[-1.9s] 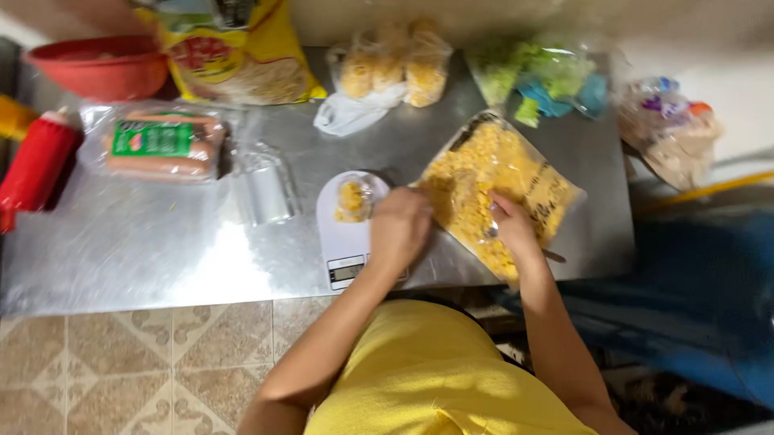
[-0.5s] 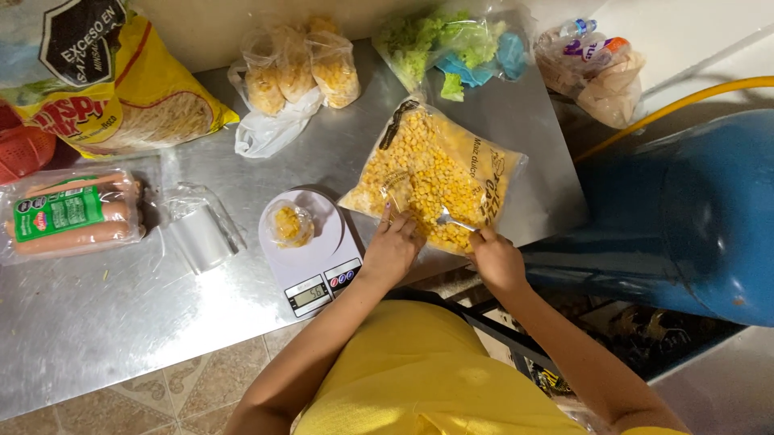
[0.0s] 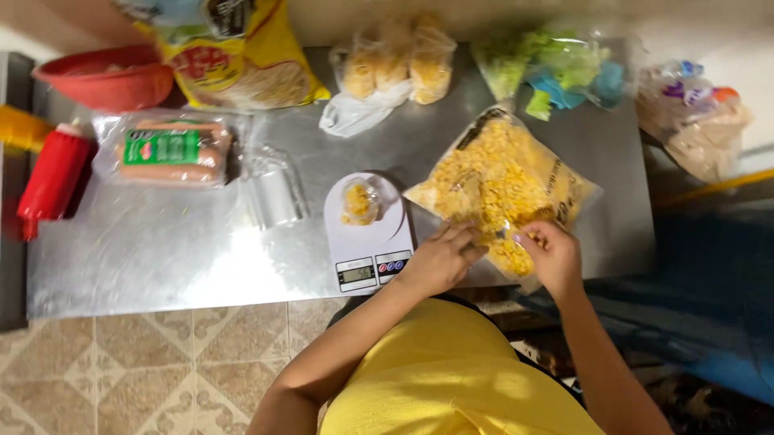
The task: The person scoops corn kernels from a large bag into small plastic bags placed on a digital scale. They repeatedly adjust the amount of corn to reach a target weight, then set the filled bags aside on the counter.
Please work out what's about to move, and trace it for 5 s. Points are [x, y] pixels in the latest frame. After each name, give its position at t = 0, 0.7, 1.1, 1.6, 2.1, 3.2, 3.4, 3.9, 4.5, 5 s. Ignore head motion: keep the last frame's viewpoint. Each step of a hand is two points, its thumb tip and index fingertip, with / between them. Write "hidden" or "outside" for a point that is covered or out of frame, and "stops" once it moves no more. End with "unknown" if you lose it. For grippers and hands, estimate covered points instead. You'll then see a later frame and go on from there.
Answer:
left hand: [471, 263]/[484, 252] [346, 209]/[346, 201] [307, 221]/[308, 213] [280, 239]/[297, 236] [336, 249]/[354, 251] [335, 248]/[352, 251] [330, 248]/[348, 250] [289, 251]/[310, 250] [337, 216]/[334, 209] [333, 212]/[338, 210]
right hand: [515, 239]/[521, 229] [358, 202]/[358, 199] [422, 190]/[414, 181] [522, 210]/[520, 198] [512, 218]/[515, 203] [498, 205]/[497, 194] [499, 205]/[495, 193] [507, 192]/[506, 180] [353, 211]/[342, 203] [367, 199]/[358, 191]

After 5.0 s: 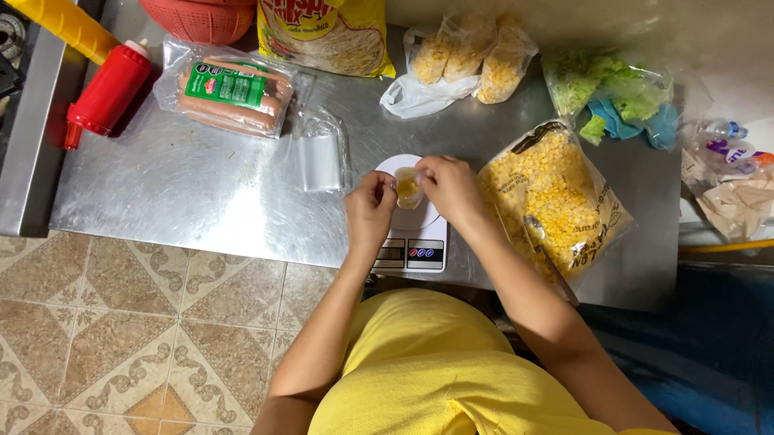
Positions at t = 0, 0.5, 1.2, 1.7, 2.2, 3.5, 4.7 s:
left hand: [389, 185]/[393, 184] [383, 187]/[379, 171] [442, 245]/[448, 248] [429, 242]/[437, 245] [435, 239]/[443, 243] [447, 235]/[454, 241] [448, 227]/[455, 231]
right hand: [421, 181]/[415, 171] [437, 174]/[441, 152] [533, 211]/[542, 198] [575, 193]/[575, 183] [561, 213]/[559, 203] [580, 188]/[584, 172] [536, 200]/[543, 188]

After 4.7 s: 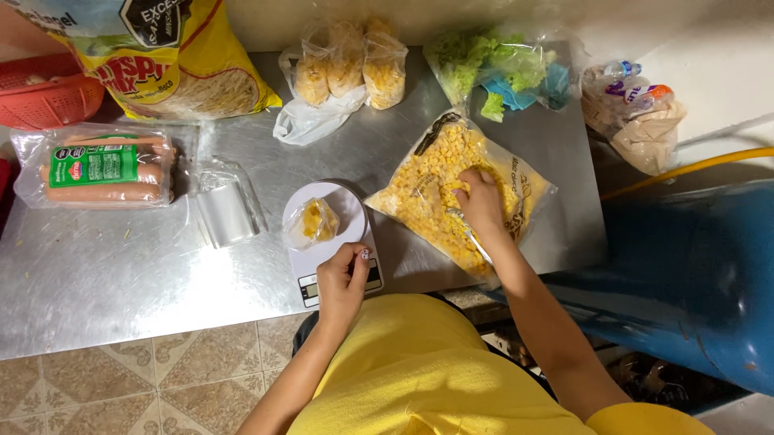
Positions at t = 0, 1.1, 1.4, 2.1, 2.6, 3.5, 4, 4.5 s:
left hand: [362, 255]/[370, 257] [281, 236]/[273, 224] [295, 223]/[297, 221] [246, 251]/[260, 250] [342, 283]/[351, 291] [358, 281]/[367, 286] [363, 278]/[372, 284] [361, 274]/[371, 282]
right hand: [455, 192]/[458, 178] [361, 197]/[335, 190] [331, 214]/[311, 207] [463, 195]/[442, 167] [478, 209]/[479, 191] [452, 204]/[460, 189] [454, 192]/[459, 185] [452, 206]/[464, 186]

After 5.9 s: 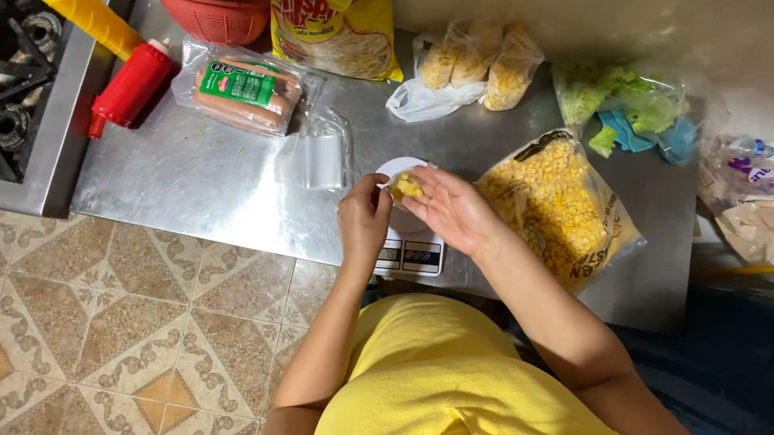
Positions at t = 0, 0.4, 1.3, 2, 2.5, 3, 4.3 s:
left hand: [385, 190]/[386, 182] [372, 208]/[381, 202] [468, 262]/[468, 260] [487, 251]/[485, 249] [441, 251]/[446, 255] [384, 197]/[381, 182] [397, 188]/[390, 179]
right hand: [431, 166]/[411, 166] [548, 189]/[531, 169] [521, 224]/[543, 217] [574, 204]/[566, 200] [553, 188]/[532, 180] [450, 195]/[428, 188] [451, 190]/[425, 178]

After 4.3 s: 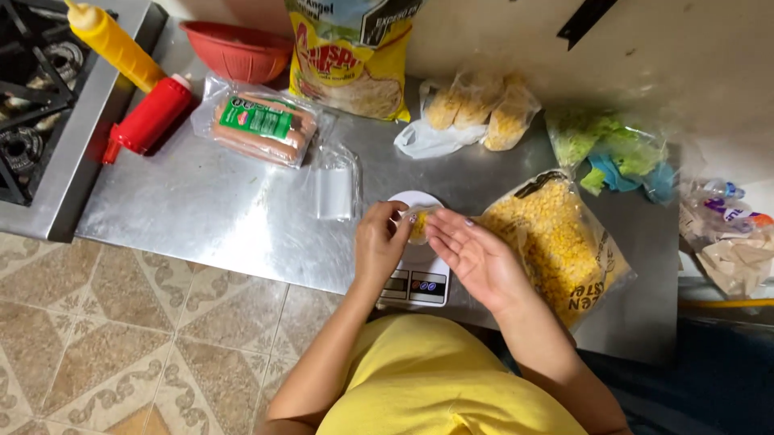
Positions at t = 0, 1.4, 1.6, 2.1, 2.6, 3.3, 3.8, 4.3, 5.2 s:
left hand: [412, 219]/[405, 211] [355, 234]/[366, 233] [354, 233]/[365, 233] [383, 242]/[383, 233] [364, 247]/[369, 239] [367, 249]/[373, 246] [366, 247]/[373, 246] [377, 247]/[386, 247] [386, 244]/[393, 244]
right hand: [466, 222]/[439, 211] [528, 250]/[533, 240] [550, 230]/[555, 226] [431, 226]/[415, 215] [556, 247]/[559, 240] [553, 243]/[554, 236] [551, 228]/[550, 230] [462, 236]/[437, 227] [486, 230]/[458, 213]

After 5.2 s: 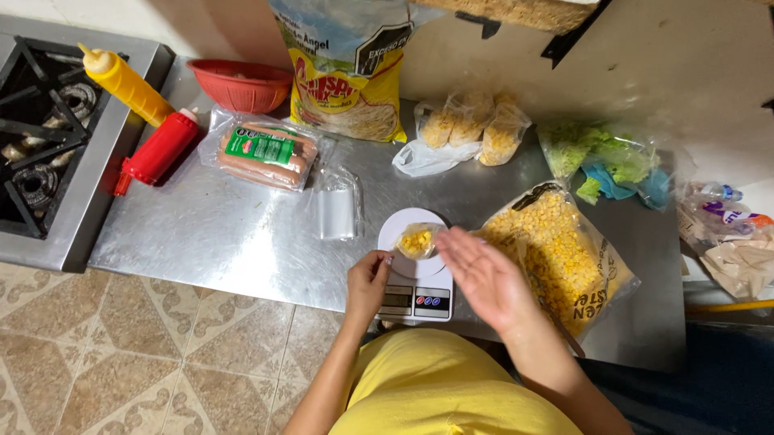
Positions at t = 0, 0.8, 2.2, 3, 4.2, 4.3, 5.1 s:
small plastic bag of corn: [417, 242] [417, 242] [479, 170] [477, 157] stops
empty clear plastic bag: hidden hidden hidden hidden [435, 252] [435, 264] [435, 272]
left hand: [386, 260]/[393, 260] [346, 265]/[353, 262] [475, 161]/[491, 153] [384, 205]/[377, 180] [419, 248]/[444, 250] [409, 251]/[438, 253] [387, 265]/[400, 255]
right hand: [480, 242]/[454, 227] [492, 247]/[491, 238] [498, 238]/[508, 216] [480, 254]/[476, 240] [465, 266]/[455, 244] [470, 265]/[462, 247] [492, 258]/[479, 252]

